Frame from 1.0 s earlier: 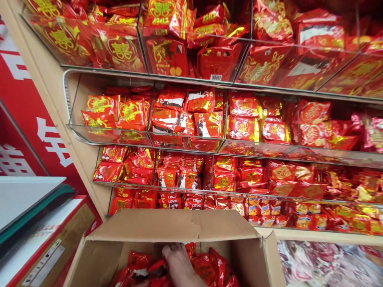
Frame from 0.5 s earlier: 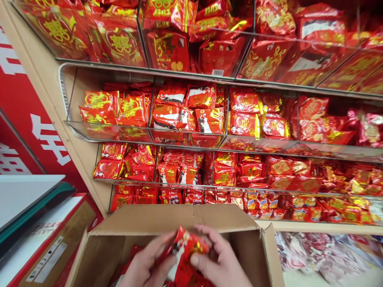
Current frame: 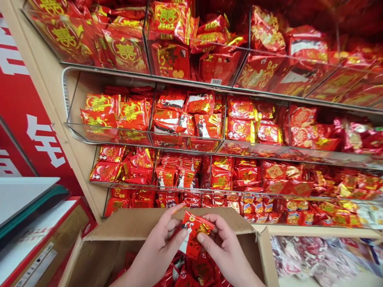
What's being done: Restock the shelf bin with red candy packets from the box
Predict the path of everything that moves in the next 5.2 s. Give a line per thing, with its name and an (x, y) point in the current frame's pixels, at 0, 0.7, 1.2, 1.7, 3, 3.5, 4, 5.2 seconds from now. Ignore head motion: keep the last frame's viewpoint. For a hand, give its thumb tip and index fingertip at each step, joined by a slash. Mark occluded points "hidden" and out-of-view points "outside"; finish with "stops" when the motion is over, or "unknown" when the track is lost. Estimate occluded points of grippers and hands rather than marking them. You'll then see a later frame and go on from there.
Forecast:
red candy packet with wedding couple print: hidden hidden hidden hidden (184, 274) (209, 266) (209, 272) (200, 282)
red candy packet with wedding couple print: hidden hidden hidden hidden outside (187, 275) outside outside
left hand: (182, 225)/(183, 204) (187, 176)/(190, 174) (188, 177)/(189, 172) (188, 177)/(189, 173) (190, 177)/(193, 162) (191, 278)/(186, 241) outside/(149, 267) outside/(166, 263)
right hand: (202, 232)/(201, 221) (198, 161)/(196, 160) (188, 161)/(190, 157) unknown

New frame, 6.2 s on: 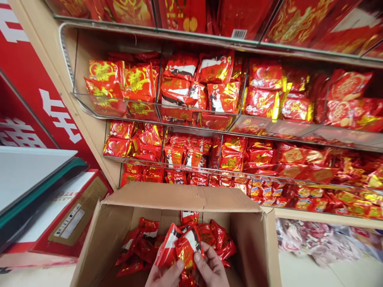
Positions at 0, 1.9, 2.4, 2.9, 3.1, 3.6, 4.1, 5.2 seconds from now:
red candy packet with wedding couple print: (168, 247) hidden hidden (186, 232) (201, 227) (221, 171) hidden hidden
right hand: (197, 254)/(196, 242) (198, 146)/(198, 141) (200, 145)/(201, 142) (199, 260)/(198, 236) (212, 239)/(209, 230) (225, 179)/(226, 168) (199, 148)/(202, 148) outside

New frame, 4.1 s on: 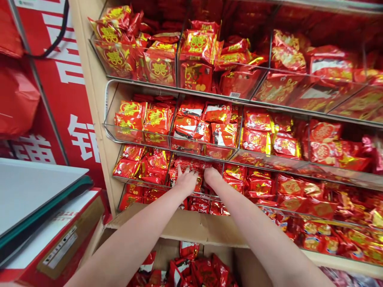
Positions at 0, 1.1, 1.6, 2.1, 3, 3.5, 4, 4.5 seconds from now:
red candy packet with wedding couple print: hidden hidden hidden hidden outside outside (223, 193) (207, 170)
red candy packet with wedding couple print: hidden hidden hidden (164, 259) outside (176, 267) (176, 195) (175, 202)
left hand: (198, 181)/(200, 174) (202, 218)/(216, 211) outside/(170, 275) (157, 279)/(167, 264) (163, 286)/(172, 283) outside/(180, 265) (178, 203)/(177, 196) (176, 202)/(177, 200)
right hand: (203, 174)/(206, 174) outside unknown

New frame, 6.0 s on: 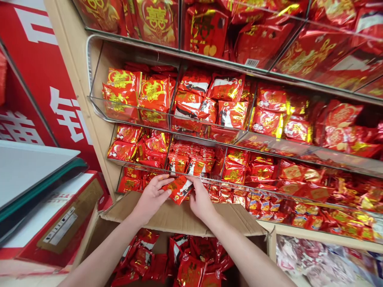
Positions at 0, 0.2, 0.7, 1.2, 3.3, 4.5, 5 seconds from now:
red candy packet with wedding couple print: (178, 189) (180, 189) (186, 187) hidden hidden hidden hidden
left hand: (174, 189)/(169, 178) (174, 191)/(171, 178) (174, 190)/(173, 176) (177, 193)/(177, 192) (180, 194)/(180, 192) (184, 196)/(182, 193) (181, 194)/(179, 192)
right hand: (194, 194)/(186, 178) (191, 186)/(188, 178) (193, 186)/(191, 179) (212, 164)/(211, 154) unknown

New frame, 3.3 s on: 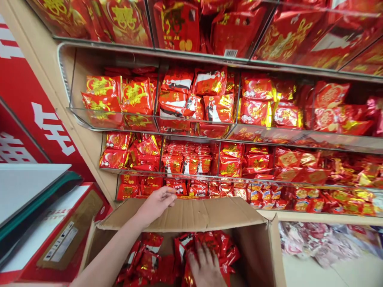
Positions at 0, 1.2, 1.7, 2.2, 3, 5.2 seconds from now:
red candy packet with wedding couple print: hidden hidden (196, 238) (184, 213) (201, 166) hidden

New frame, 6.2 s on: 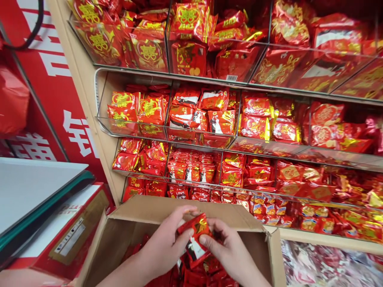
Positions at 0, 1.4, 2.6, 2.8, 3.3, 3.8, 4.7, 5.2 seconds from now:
red candy packet with wedding couple print: (196, 239) (208, 168) hidden hidden hidden hidden hidden hidden
red candy packet with wedding couple print: hidden hidden hidden (189, 199) (197, 167) (196, 171) stops
left hand: (191, 228)/(196, 209) (171, 198)/(173, 197) unknown
right hand: (203, 236)/(199, 225) (211, 173)/(208, 171) (202, 173)/(201, 175) (202, 170)/(200, 173) (202, 170)/(206, 164) (203, 172)/(203, 168) (206, 179)/(199, 176) (204, 179)/(198, 179)

